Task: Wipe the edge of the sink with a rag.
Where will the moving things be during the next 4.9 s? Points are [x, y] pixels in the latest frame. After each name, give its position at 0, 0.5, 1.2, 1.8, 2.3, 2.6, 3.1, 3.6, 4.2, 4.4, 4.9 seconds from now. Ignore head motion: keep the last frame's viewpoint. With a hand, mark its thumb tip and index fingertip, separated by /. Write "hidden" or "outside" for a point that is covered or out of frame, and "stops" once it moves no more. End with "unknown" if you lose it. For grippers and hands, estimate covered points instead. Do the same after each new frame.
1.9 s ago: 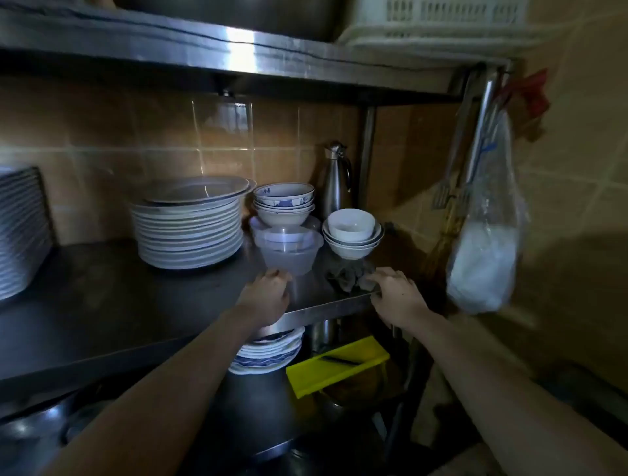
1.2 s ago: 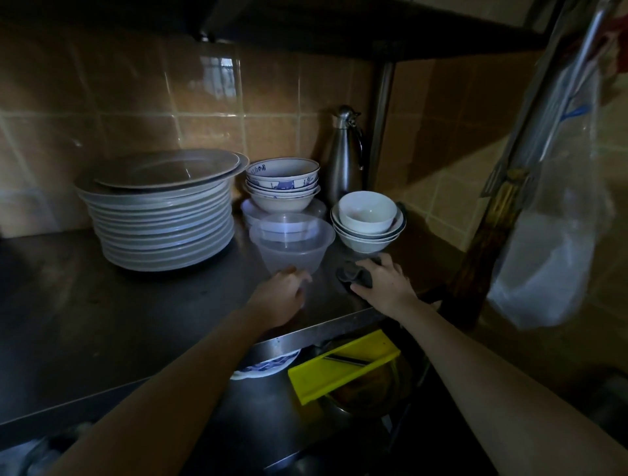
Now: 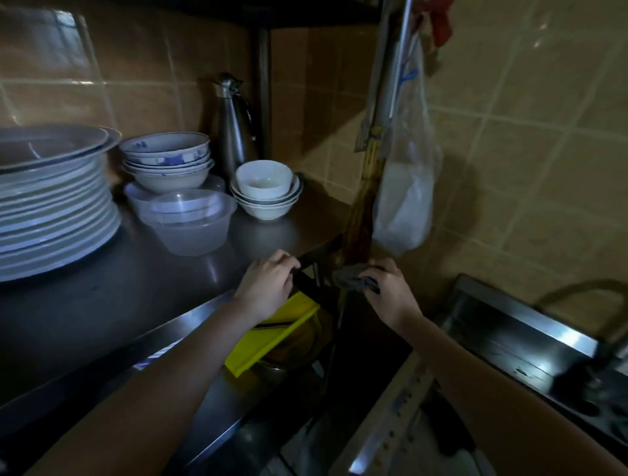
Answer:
dark gray rag: [354, 278] [436, 322] [432, 373] [422, 364] [441, 334] [442, 336] [445, 329] [480, 351] [492, 344] [464, 332] [509, 356]
left hand: [291, 272]/[298, 262] [351, 301]/[357, 296] [376, 358]/[380, 351] [390, 357]/[393, 350] [407, 358]/[407, 346] [415, 360]/[418, 349] [418, 363]/[421, 352] [426, 351]/[434, 345] stops
right hand: [367, 290]/[360, 277] [442, 333]/[435, 317] [439, 389]/[434, 373] [424, 377]/[419, 362] [447, 346]/[442, 337] [446, 350]/[442, 341] [451, 341]/[444, 331] [490, 363]/[482, 352] [495, 357]/[489, 347] [471, 345]/[464, 332] [513, 369]/[508, 357]

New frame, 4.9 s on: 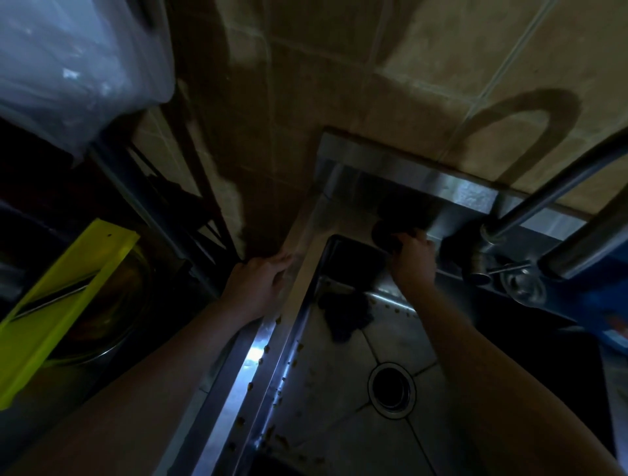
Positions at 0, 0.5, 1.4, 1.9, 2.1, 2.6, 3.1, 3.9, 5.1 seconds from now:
dark gray rag: [394, 236] [316, 218] [290, 273] [262, 333] [272, 314] [228, 419] [239, 384] outside outside
left hand: [284, 277]/[296, 251] [248, 305]/[251, 284] [204, 418]/[205, 382] [197, 444]/[194, 403] outside/[182, 461] outside outside outside outside
right hand: [399, 250]/[394, 233] [324, 233]/[316, 221] [294, 287]/[286, 273] [277, 351]/[263, 334] [278, 332]/[268, 313] [242, 449]/[224, 424] [249, 409]/[234, 380] outside outside

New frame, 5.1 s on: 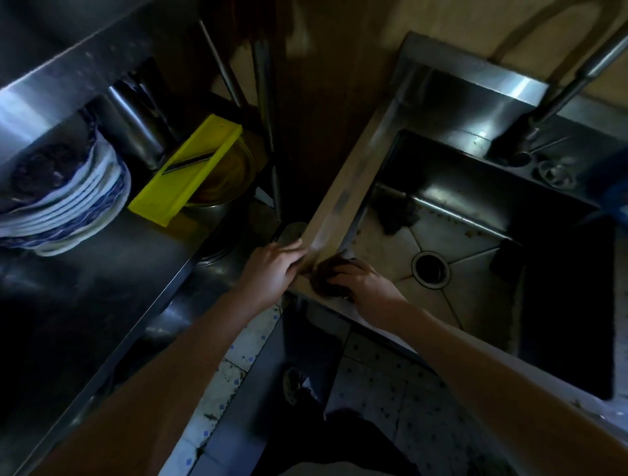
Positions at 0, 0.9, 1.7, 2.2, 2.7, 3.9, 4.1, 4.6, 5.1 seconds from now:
dark gray rag: [332, 276] [397, 310] [463, 337] [481, 348] [495, 355] [578, 393] [612, 409] [582, 395] [617, 383]
left hand: [298, 264]/[307, 246] [330, 295]/[336, 278] [366, 315]/[375, 289] [398, 325]/[407, 303] [424, 338]/[431, 315] [514, 384]/[514, 363] [515, 383]/[513, 361] [517, 380]/[521, 351] [558, 382]/[545, 352]
right hand: [340, 297]/[329, 281] [397, 315]/[397, 293] [452, 339]/[463, 337] [479, 356]/[490, 342] [488, 357]/[490, 350] [583, 409]/[580, 394] [616, 425]/[614, 410] [587, 415]/[582, 398] outside/[617, 384]

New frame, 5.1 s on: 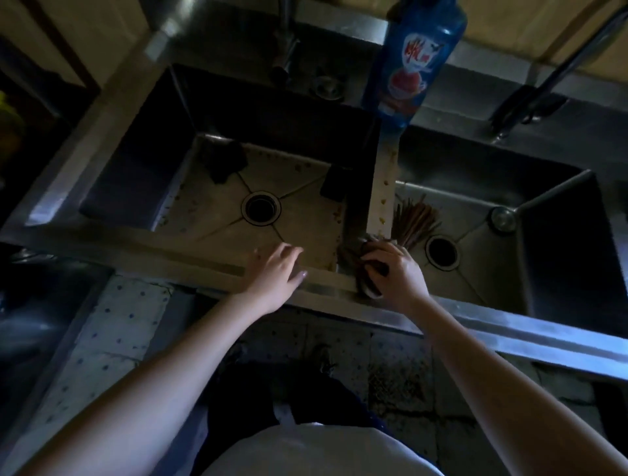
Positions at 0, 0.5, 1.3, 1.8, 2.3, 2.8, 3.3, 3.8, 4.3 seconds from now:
dark gray rag: [362, 258] [364, 252] [378, 188] [377, 175] [380, 155] [371, 214] [380, 161] [374, 224] [366, 259]
left hand: [306, 269]/[303, 247] [324, 286]/[314, 263] [339, 281]/[325, 267] [344, 272]/[328, 261] [341, 273]/[330, 273] [355, 268]/[341, 261] [359, 275]/[345, 269] [336, 285]/[325, 272] [299, 291]/[292, 276]
right hand: [370, 270]/[363, 259] [370, 264]/[363, 253] [383, 193]/[373, 186] [386, 181]/[375, 174] [388, 153]/[379, 147] [384, 220]/[371, 214] [381, 163]/[373, 153] [379, 234]/[367, 224] [371, 273]/[358, 260]

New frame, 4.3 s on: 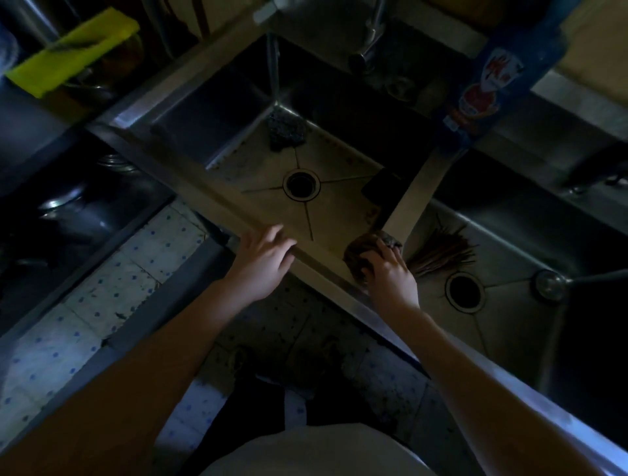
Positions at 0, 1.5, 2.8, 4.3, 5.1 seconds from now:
dark gray rag: [369, 254] [305, 234] [213, 175] [179, 153] [160, 106]
left hand: [293, 256]/[294, 243] [240, 189]/[253, 180] [174, 152]/[185, 151] [104, 120]/[115, 112] [107, 99]/[117, 91]
right hand: [368, 269]/[362, 253] [302, 247]/[300, 242] [202, 185]/[210, 180] [166, 165]/[178, 162] [151, 126]/[151, 108]

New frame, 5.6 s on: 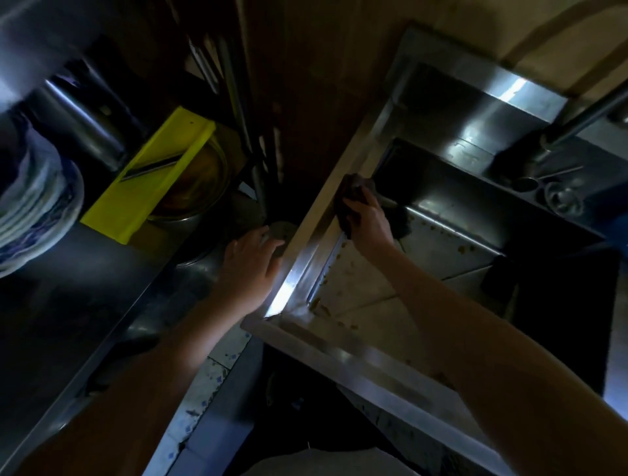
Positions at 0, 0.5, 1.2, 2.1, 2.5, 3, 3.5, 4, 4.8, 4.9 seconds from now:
dark gray rag: [353, 198] [328, 221] [371, 141] [403, 118] [447, 143] [467, 155] [456, 144] [400, 122] [335, 218] [326, 235]
left hand: [278, 258]/[281, 242] [295, 245]/[291, 239] [305, 220]/[305, 207] [347, 184]/[349, 169] [362, 182]/[366, 170] [367, 185]/[371, 175] [356, 184]/[358, 174] [331, 183]/[327, 177] [301, 230]/[300, 215] [298, 237]/[298, 222]
right hand: [349, 215]/[344, 200] [327, 246]/[314, 232] [367, 142]/[367, 126] [389, 133]/[393, 118] [438, 156]/[442, 140] [458, 167]/[460, 155] [448, 158]/[449, 143] [399, 136]/[395, 117] [346, 243]/[325, 222] [340, 260]/[317, 241]

